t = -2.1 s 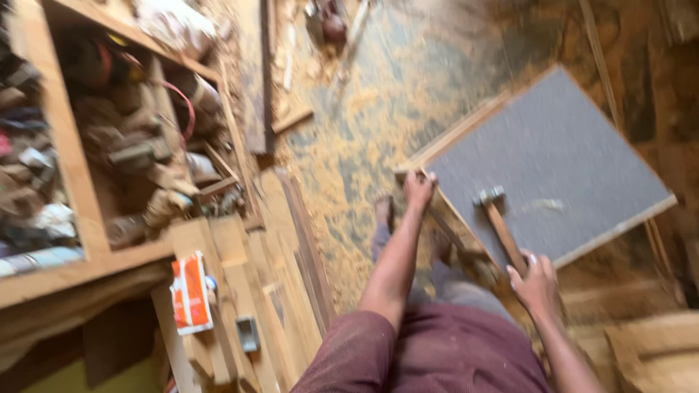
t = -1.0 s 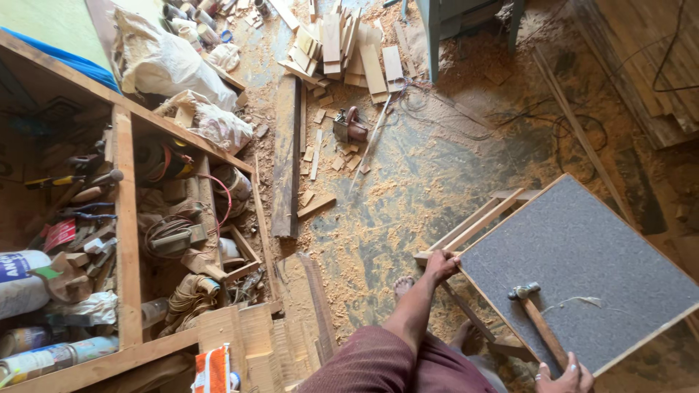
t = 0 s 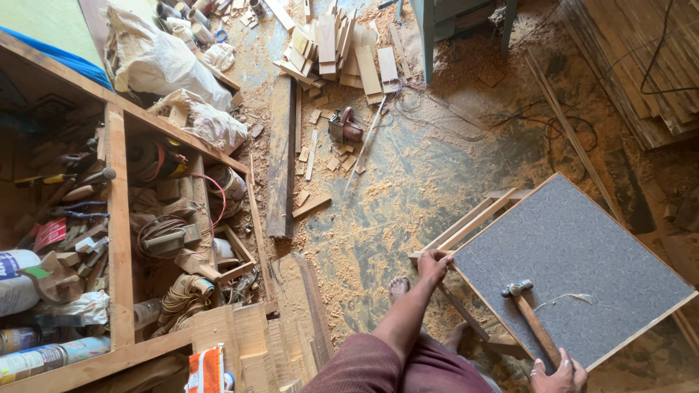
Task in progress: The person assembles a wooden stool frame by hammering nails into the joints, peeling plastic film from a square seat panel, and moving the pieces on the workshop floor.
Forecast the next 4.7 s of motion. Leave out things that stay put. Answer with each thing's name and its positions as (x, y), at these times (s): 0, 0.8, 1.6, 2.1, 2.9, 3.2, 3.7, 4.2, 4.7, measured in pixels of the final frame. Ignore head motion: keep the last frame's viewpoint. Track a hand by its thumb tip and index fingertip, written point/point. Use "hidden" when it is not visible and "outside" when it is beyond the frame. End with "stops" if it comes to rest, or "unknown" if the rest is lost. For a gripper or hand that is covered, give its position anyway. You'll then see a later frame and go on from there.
wooden-handled hammer: (532, 321) (544, 348) (544, 348) (544, 348) (522, 371) (509, 384) (471, 376) stops
clear plastic film: (568, 296) (568, 296) (568, 296) (568, 296) (547, 330) (544, 329) (538, 335) (554, 324) (549, 320)
left hand: (450, 257)/(450, 256) (458, 311)/(458, 274) (449, 328)/(489, 335) (458, 346)/(472, 320) (477, 349)/(502, 322) (467, 357)/(476, 342) (423, 353)/(429, 349) (424, 366)/(426, 357) (423, 368)/(425, 359)
right hand: (536, 356)/(563, 343) (523, 375)/(549, 366) (548, 388)/(566, 385) (564, 346)/(581, 336) (574, 321)/(567, 323) (554, 323)/(553, 319) (521, 334)/(524, 339) (504, 335)/(508, 335) (505, 337)/(509, 334)

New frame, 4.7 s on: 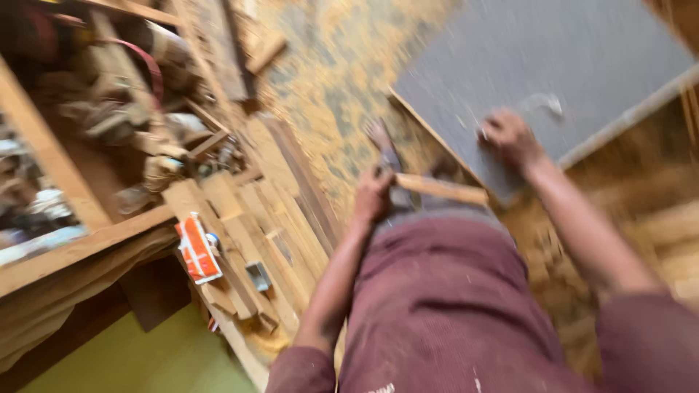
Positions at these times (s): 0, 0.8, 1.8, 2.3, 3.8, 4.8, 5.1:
wooden-handled hammer: (434, 188) (482, 164) (519, 152) stops
clear plastic film: (530, 105) (524, 100) (525, 97) (527, 114) (543, 116) (518, 132) (510, 128)
left hand: (395, 186)/(396, 178) (457, 165)/(467, 151) (458, 115)/(462, 108) (449, 106)/(465, 93) (455, 91)/(450, 94) (449, 116)/(458, 110) (438, 127)/(448, 114)
right hand: (483, 137)/(487, 134) (495, 105)/(495, 105) (489, 108)/(498, 102) (472, 127)/(478, 129) (457, 122)/(466, 123) (466, 119)/(467, 119) (466, 123)/(470, 126)

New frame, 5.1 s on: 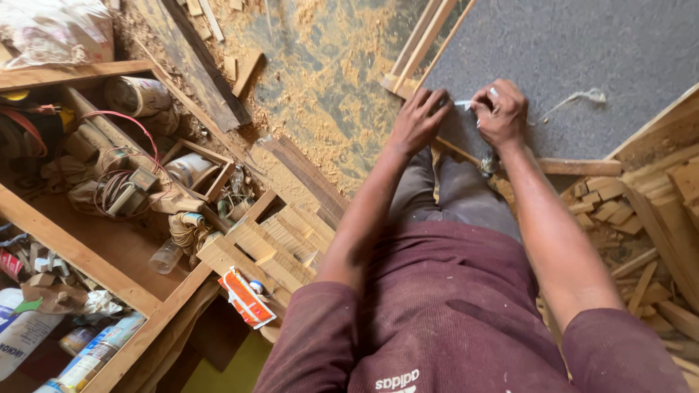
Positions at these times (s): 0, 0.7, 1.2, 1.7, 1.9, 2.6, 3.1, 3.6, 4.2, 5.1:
clear plastic film: (531, 116) (525, 120) (528, 120) (527, 120) (527, 119) (529, 125) (536, 119) (558, 122) (470, 92) (489, 88)
left hand: (442, 116)/(450, 99) (440, 101)/(438, 87) (430, 86)/(438, 74) (423, 112)/(429, 102) (424, 115)/(427, 105) (404, 93)/(403, 97) (377, 145)/(379, 145) (371, 154)/(371, 152) (369, 155)/(371, 154) (447, 116)/(440, 106)
right hand: (474, 101)/(480, 104) (463, 91)/(469, 94) (461, 95)/(470, 95) (461, 97)/(469, 95) (461, 97)/(469, 95) (442, 115)/(446, 106) (440, 105)/(449, 101) (440, 92)/(446, 88) (476, 65)/(476, 77) (494, 74)/(494, 82)

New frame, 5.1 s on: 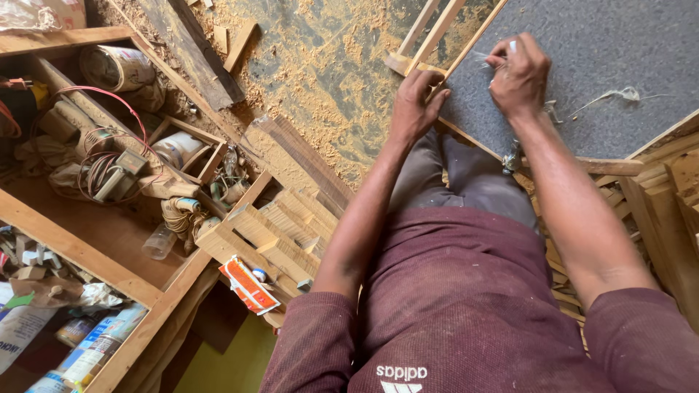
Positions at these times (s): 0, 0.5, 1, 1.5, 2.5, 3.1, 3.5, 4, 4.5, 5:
clear plastic film: (491, 63) (505, 61) (517, 59) (537, 46) (530, 63) (526, 55) (539, 65) (536, 81) (541, 78) (526, 85)
left hand: (447, 92)/(440, 81) (462, 68)/(468, 46) (489, 47)/(497, 35) (487, 57)/(509, 36) (514, 66)/(533, 46) (470, 47)/(477, 23) (488, 88)/(500, 69) (493, 99)/(476, 86) (504, 61)/(509, 50) (499, 72)/(512, 63)
right hand: (498, 47)/(497, 56) (513, 44)/(525, 54) (522, 43)/(540, 52) (522, 102)/(531, 86) (525, 93)/(544, 70) (569, 46)/(579, 53) (587, 45)/(591, 56) (575, 65)/(570, 73) (524, 115)/(549, 68) (518, 94)/(528, 87)

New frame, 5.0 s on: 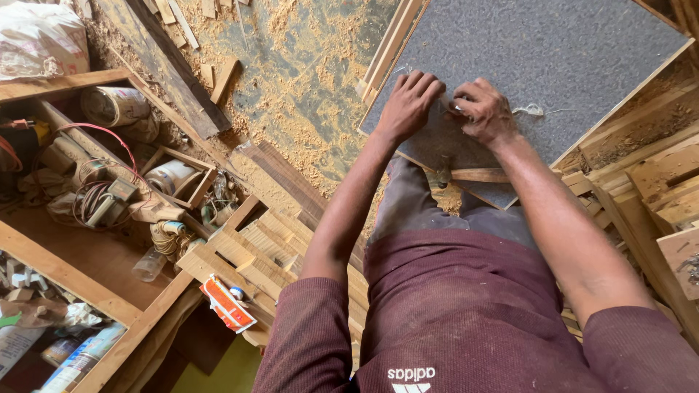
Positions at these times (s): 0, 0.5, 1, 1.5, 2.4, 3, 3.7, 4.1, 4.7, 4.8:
clear plastic film: (452, 106) (423, 99) (444, 86) (474, 94) (424, 80) (421, 78) (440, 90) (436, 90) (440, 96) (449, 93)
left hand: (428, 96)/(437, 88) (413, 117)/(409, 113) (441, 101)/(435, 77) (453, 86)/(457, 77) (474, 88)/(491, 65) (480, 79)/(486, 72) (519, 83)/(519, 77) (519, 82)/(513, 74) (562, 80)/(557, 74) (554, 80)/(556, 71)
right hand: (449, 114)/(454, 107) (438, 96)/(456, 103) (462, 80)/(464, 83) (477, 116)/(495, 90) (614, 51)/(604, 58) (519, 94)/(517, 102) (608, 105)/(605, 98) (545, 97)/(543, 101) (559, 80)/(548, 80) (584, 64)/(577, 69)

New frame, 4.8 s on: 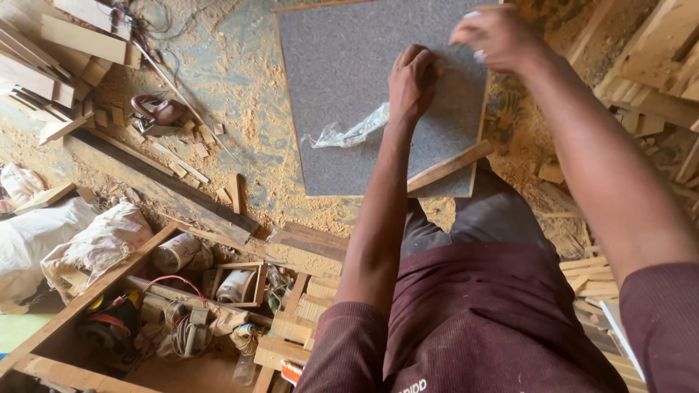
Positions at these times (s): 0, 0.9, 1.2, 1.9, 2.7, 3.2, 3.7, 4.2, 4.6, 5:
clear plastic film: (366, 127) (369, 124) (370, 129) (370, 135) (402, 128) (381, 136) (394, 98) (393, 68) (409, 81) (410, 92)
left hand: (438, 66)/(434, 60) (434, 61)/(426, 56) (439, 71)/(443, 56) (434, 72)/(431, 65) (480, 80)/(478, 79) (448, 86)/(449, 87) (459, 92)/(446, 86) (449, 75)/(444, 71) (512, 70)/(492, 72) (485, 74)/(479, 77)
right hand: (458, 36)/(459, 41) (448, 26)/(449, 35) (481, 10)/(479, 12) (454, 58)/(457, 62) (487, 51)/(496, 48) (458, 81)/(434, 86) (474, 49)/(465, 59) (482, 40)/(447, 49) (491, 43)/(490, 52) (476, 35)/(469, 38)

